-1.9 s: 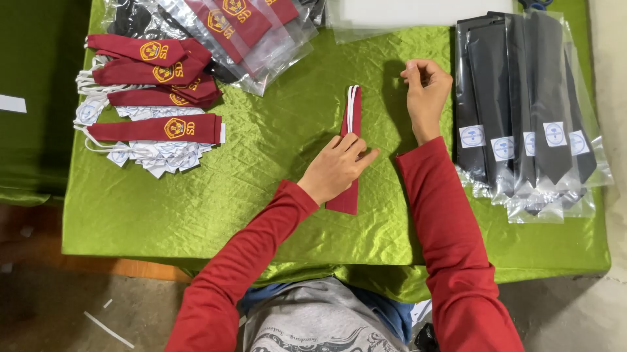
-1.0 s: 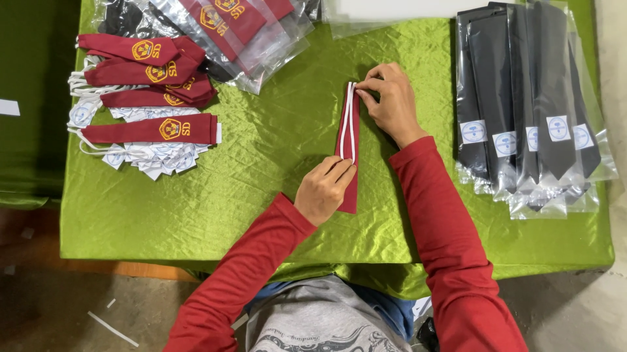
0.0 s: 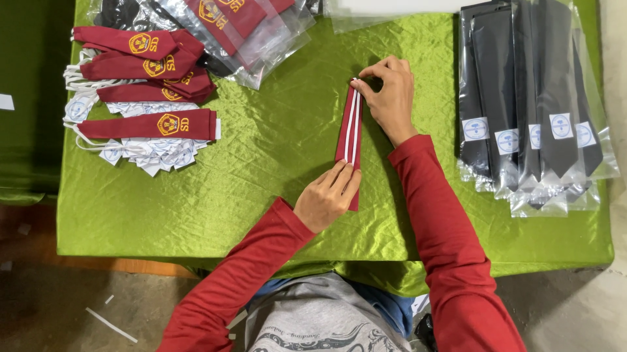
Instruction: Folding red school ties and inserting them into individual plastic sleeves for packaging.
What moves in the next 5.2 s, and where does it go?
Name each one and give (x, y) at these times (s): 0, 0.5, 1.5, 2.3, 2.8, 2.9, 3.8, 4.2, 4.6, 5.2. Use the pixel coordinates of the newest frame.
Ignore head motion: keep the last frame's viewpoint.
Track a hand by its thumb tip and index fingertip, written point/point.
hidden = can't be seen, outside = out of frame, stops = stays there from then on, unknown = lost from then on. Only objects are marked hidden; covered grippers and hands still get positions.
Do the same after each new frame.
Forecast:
red school tie with yellow emblem: (349, 145) (349, 145) (378, 123) (370, 128) (361, 137) (360, 142) (353, 147) stops
left hand: (348, 176)/(357, 172) (351, 187)/(353, 177) (391, 120)/(370, 74) (372, 116)/(386, 111) (361, 156)/(370, 149) (359, 156)/(365, 147) (350, 163)/(339, 136) (346, 162)/(339, 135) (342, 161)/(338, 137) (326, 64)/(330, 56)
right hand: (351, 81)/(362, 78) (350, 82)/(360, 80) (372, 71)/(375, 71) (381, 65)/(379, 72) (363, 70)/(365, 68) (360, 72)/(362, 71) (354, 81)/(360, 86) (353, 84)/(359, 88) (351, 87)/(361, 92) (393, 28)/(394, 24)

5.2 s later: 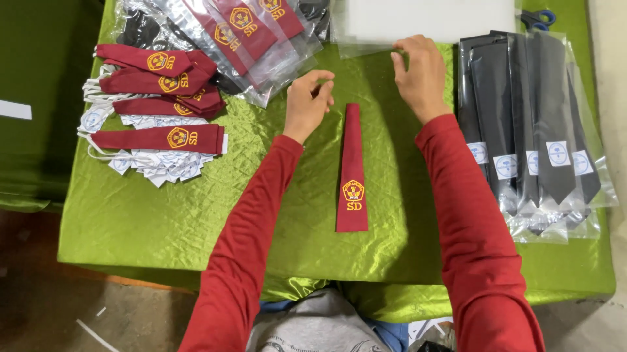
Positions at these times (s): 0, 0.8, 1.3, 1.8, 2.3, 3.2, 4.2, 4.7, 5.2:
clear plastic sleeve: hidden (395, 18) (355, 44) (350, 72) (349, 66) (356, 69) (354, 77) (343, 77) (347, 81)
left hand: (330, 84)/(335, 77) (326, 74)/(332, 71) (345, 81)/(347, 65) (340, 77)/(333, 63) (352, 81)/(325, 48) (340, 94)/(330, 54) (359, 238)/(349, 201) (354, 229)/(349, 204) (354, 226)/(348, 203)
right hand: (395, 53)/(395, 49) (386, 10)/(392, 13) outside (359, 110)/(372, 86) (367, 88)/(372, 97) (366, 95)/(373, 102) (362, 108)/(368, 108) (372, 110)/(374, 110) (366, 144)/(364, 141)

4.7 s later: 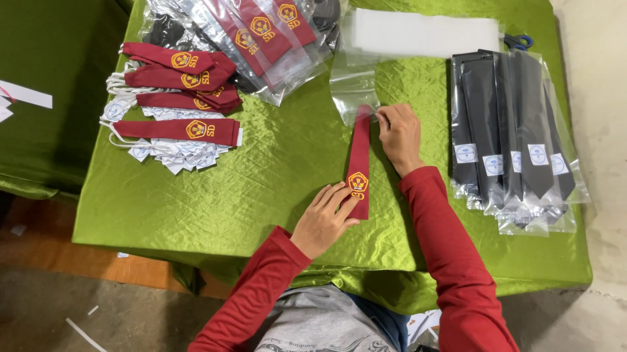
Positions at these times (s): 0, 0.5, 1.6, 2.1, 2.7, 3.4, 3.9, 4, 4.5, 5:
red school tie with yellow emblem: (360, 162) (359, 161) (355, 157) (356, 151) (358, 148) (351, 153) stops
clear plastic sleeve: (353, 84) (357, 87) (355, 141) (358, 142) (359, 146) (352, 155) stops
left hand: (361, 221)/(357, 197) (361, 218)/(357, 196) (354, 214)/(352, 193) (346, 206)/(351, 202) (337, 212)/(348, 208) (337, 221)/(343, 208) (337, 221)/(343, 209) (337, 221)/(343, 209) (338, 221)/(344, 209) (337, 231)/(342, 218)
right hand: (378, 114)/(380, 114) (372, 145)/(371, 142) (363, 213)/(365, 203) (358, 205)/(362, 204) (354, 203)/(359, 203) (341, 202)/(335, 180) (348, 135)/(346, 113) (348, 127)/(347, 105) (350, 126)/(347, 108) (362, 107)/(376, 83)

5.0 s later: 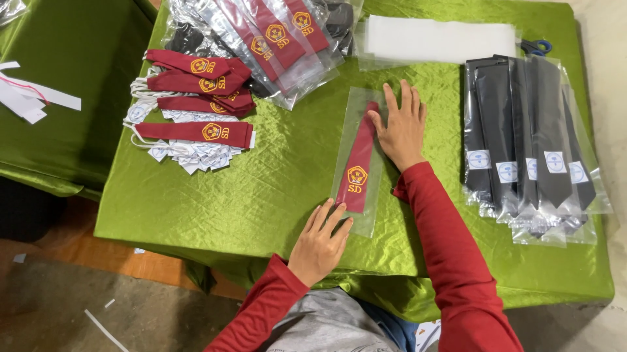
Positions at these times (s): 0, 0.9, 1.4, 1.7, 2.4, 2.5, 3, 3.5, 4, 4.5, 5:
red school tie with yellow emblem: (361, 157) (360, 154) (364, 159) (342, 110) (352, 102) (352, 105) (348, 105) (349, 125) (363, 140) (359, 119) (290, 30)
clear plastic sleeve: (361, 160) (359, 159) (366, 161) (339, 113) (353, 104) (356, 106) (352, 107) (351, 129) (366, 143) (361, 123) (294, 36)
left hand: (345, 232)/(350, 220) (347, 148)/(335, 127) (371, 132)/(366, 123) (319, 92)/(319, 94) (337, 102)/(334, 94) (336, 104)/(333, 96) (332, 105)/(329, 98) (352, 109)/(347, 99) (369, 134)/(360, 93) (364, 127)/(345, 87) (296, 44)/(248, 12)
right hand: (372, 110)/(387, 86) (380, 124)/(393, 111) (374, 123)/(376, 109) (371, 151)/(372, 110) (400, 118)/(407, 107) (403, 117)/(407, 117) (400, 118)/(402, 119) (396, 140)/(380, 133) (371, 144)/(372, 143) (373, 134)/(371, 121) (384, 120)/(382, 115)

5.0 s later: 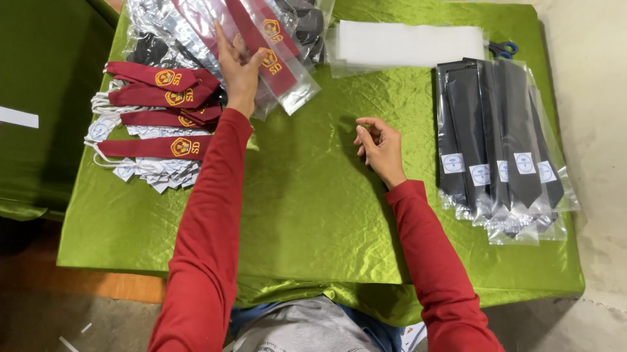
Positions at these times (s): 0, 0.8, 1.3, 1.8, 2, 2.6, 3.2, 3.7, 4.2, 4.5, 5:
red school tie with yellow emblem: (257, 41) (261, 33) (271, 42) stops
clear plastic sleeve: (261, 47) (265, 38) (276, 48) stops
red school tie with yellow emblem: (161, 148) (161, 148) (161, 148) (160, 147) (161, 146) (288, 136) (337, 141) (345, 138) (354, 139) stops
left hand: (265, 53)/(213, 21) (279, 59)/(261, 32) (238, 153)/(215, 141) (225, 150)/(209, 144) (219, 147)/(209, 145) (337, 137)/(330, 143) (314, 140)/(304, 133) (295, 132)/(292, 132) (343, 157)/(344, 135) (311, 145)/(312, 129) (307, 143)/(308, 138)
right hand: (358, 129)/(356, 124) (359, 124)/(355, 125) (358, 127)/(354, 127) (358, 130)/(353, 128) (357, 130)/(354, 129) (359, 133)/(339, 141) (387, 125)/(382, 128) (401, 133)/(402, 131) (347, 153)/(342, 128) (380, 146)/(386, 124) (390, 141)/(395, 123)

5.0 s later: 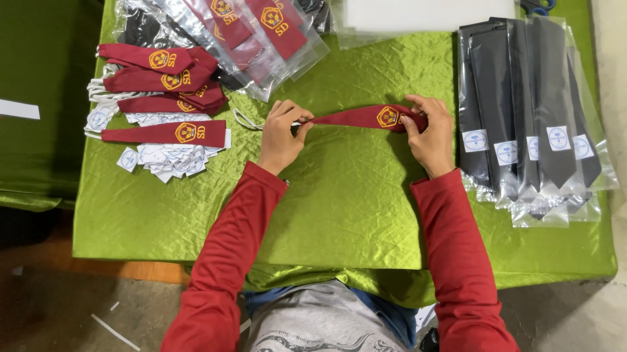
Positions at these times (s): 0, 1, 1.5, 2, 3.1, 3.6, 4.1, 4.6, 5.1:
red school tie with yellow emblem: (361, 116) (359, 122) (352, 130) (306, 131) (320, 143) (360, 147) (370, 149) (369, 147) (357, 160)
left hand: (311, 125)/(311, 120) (307, 123)/(302, 104) (310, 118)/(310, 116) (281, 102)/(280, 103) (328, 119)/(340, 110) (361, 153)/(371, 154) (373, 166)/(385, 173) (365, 168)/(375, 159) (351, 177)/(343, 197)
right hand: (401, 119)/(406, 99) (366, 135)/(369, 111) (356, 141)/(355, 112) (306, 201)/(315, 186) (344, 123)/(346, 112) (382, 95)/(371, 105) (390, 96)/(381, 104) (385, 94)/(382, 90) (359, 102)/(361, 101)

